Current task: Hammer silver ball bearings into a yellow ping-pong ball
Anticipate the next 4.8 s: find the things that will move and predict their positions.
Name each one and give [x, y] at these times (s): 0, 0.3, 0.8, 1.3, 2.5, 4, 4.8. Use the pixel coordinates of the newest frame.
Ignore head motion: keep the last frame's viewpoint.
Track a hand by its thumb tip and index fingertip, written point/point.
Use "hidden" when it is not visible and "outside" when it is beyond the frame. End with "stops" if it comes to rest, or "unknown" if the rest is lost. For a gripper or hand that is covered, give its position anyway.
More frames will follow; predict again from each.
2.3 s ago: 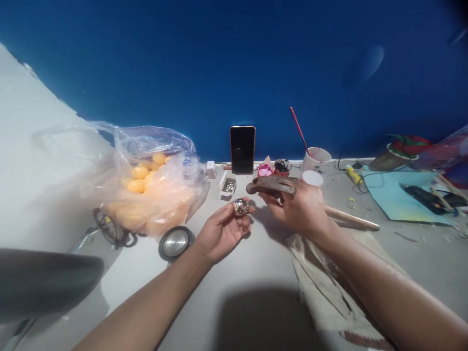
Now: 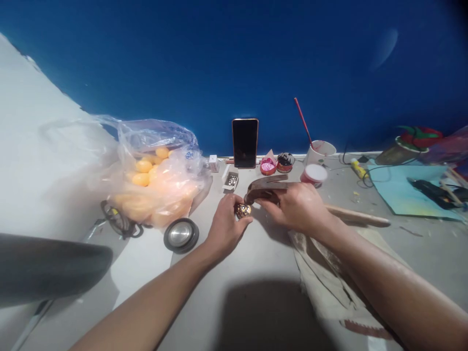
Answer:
left hand: [248, 217]/[242, 207] [247, 217]/[245, 208] [250, 218]/[251, 206] [250, 213]/[249, 211] stops

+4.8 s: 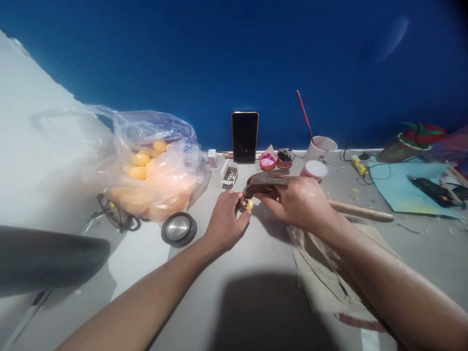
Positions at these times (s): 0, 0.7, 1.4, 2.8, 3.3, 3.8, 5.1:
yellow ball covered with silver studs: [246, 205] [245, 205] [245, 207] [239, 202] [233, 200] [236, 193] [248, 201]
claw hammer with wooden handle: [317, 202] [317, 203] [318, 206] [323, 198] [319, 207] [314, 203] [311, 191]
left hand: [246, 210]/[246, 206] [245, 212]/[242, 202] [244, 211]/[246, 205] [245, 207]/[238, 185] [240, 204]/[238, 188] [242, 198]/[238, 183] [253, 209]/[246, 197]
right hand: [261, 193]/[272, 192] [261, 193]/[270, 192] [260, 195]/[270, 194] [269, 188]/[271, 186] [268, 186]/[270, 187] [252, 207]/[255, 202] [251, 206]/[246, 194]

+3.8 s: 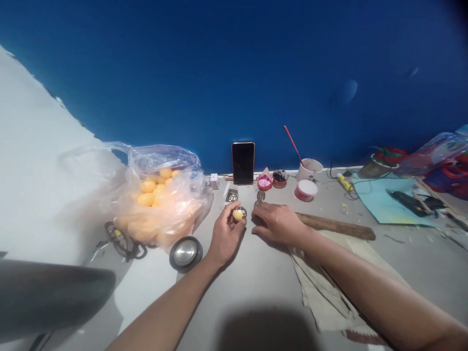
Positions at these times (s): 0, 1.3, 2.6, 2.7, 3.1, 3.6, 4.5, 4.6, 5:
yellow ball covered with silver studs: [239, 214] [251, 222] [251, 217] [252, 217] [250, 217] [243, 221] [246, 221] [248, 221] [243, 219]
left hand: [246, 220]/[241, 205] [256, 230]/[249, 218] [249, 218]/[247, 216] [248, 217]/[248, 215] [241, 212]/[249, 217] [248, 226]/[244, 214] [244, 229]/[244, 210] [245, 231]/[243, 211] [247, 223]/[242, 211]
right hand: [255, 228]/[257, 222] [254, 226]/[249, 216] [248, 226]/[247, 218] [247, 228]/[247, 218] [248, 228]/[245, 210] [260, 223]/[244, 206] [263, 219]/[249, 212] [263, 220]/[251, 213] [255, 223]/[250, 217]

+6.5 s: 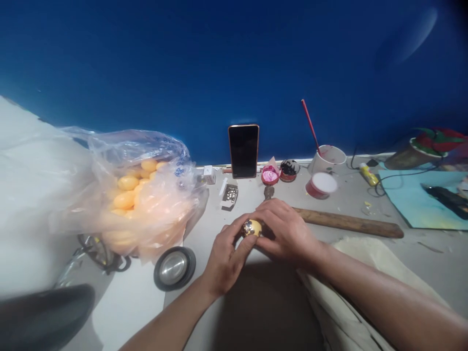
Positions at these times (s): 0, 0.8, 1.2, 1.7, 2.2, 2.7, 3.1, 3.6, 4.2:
yellow ball covered with silver studs: [252, 229] [252, 225] [252, 229] [252, 227] [250, 224] [250, 225] [244, 224] stops
left hand: [253, 233]/[255, 217] [251, 231]/[248, 220] [256, 236]/[246, 220] [255, 235]/[252, 217] [255, 235]/[249, 215] [256, 234]/[251, 214] [253, 231]/[246, 211] [254, 233]/[248, 212] [249, 232]/[245, 216]

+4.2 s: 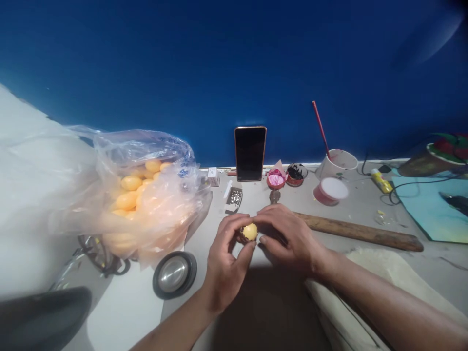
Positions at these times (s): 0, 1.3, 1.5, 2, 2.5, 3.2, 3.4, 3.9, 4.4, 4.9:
yellow ball covered with silver studs: [249, 233] [257, 233] [258, 233] [257, 234] [258, 235] [254, 247] [251, 249] [257, 236] [252, 232] [255, 238]
left hand: [255, 240]/[250, 222] [260, 239]/[253, 224] [265, 247]/[251, 225] [261, 243]/[250, 228] [250, 230]/[253, 223] [250, 231]/[264, 234] [250, 225]/[262, 241] [270, 250]/[258, 223] [258, 233]/[257, 226] [266, 246]/[261, 231]
right hand: [263, 236]/[251, 225] [258, 239]/[248, 224] [259, 239]/[253, 224] [257, 242]/[249, 226] [256, 243]/[249, 225] [252, 254]/[243, 237] [249, 258]/[244, 238] [259, 237]/[259, 230] [269, 214]/[267, 220] [238, 198]/[241, 195]

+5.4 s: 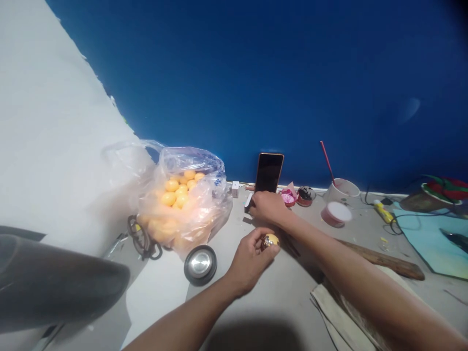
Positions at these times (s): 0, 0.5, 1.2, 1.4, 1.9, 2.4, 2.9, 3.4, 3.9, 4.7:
yellow ball covered with silver studs: [271, 242] [271, 242] [253, 239] [251, 237] [253, 240] [253, 241] [255, 243] [266, 233] [268, 233] [269, 237]
small silver tack: hidden hidden [268, 228] hidden hidden hidden hidden [276, 231] [280, 236] [281, 236]
left hand: [282, 248]/[275, 239] [282, 247]/[276, 238] [265, 231]/[263, 232] [266, 231]/[265, 232] [261, 225]/[259, 233] [261, 224]/[258, 235] [274, 237]/[269, 250] [274, 238]/[267, 226] [275, 240]/[266, 225] [280, 246]/[267, 230]
right hand: [255, 208]/[256, 207] [253, 205]/[252, 210] [269, 227]/[271, 233] [267, 234]/[267, 237] [268, 231]/[267, 232] [265, 205]/[266, 211] [271, 241]/[270, 243] [280, 233]/[279, 234] stops

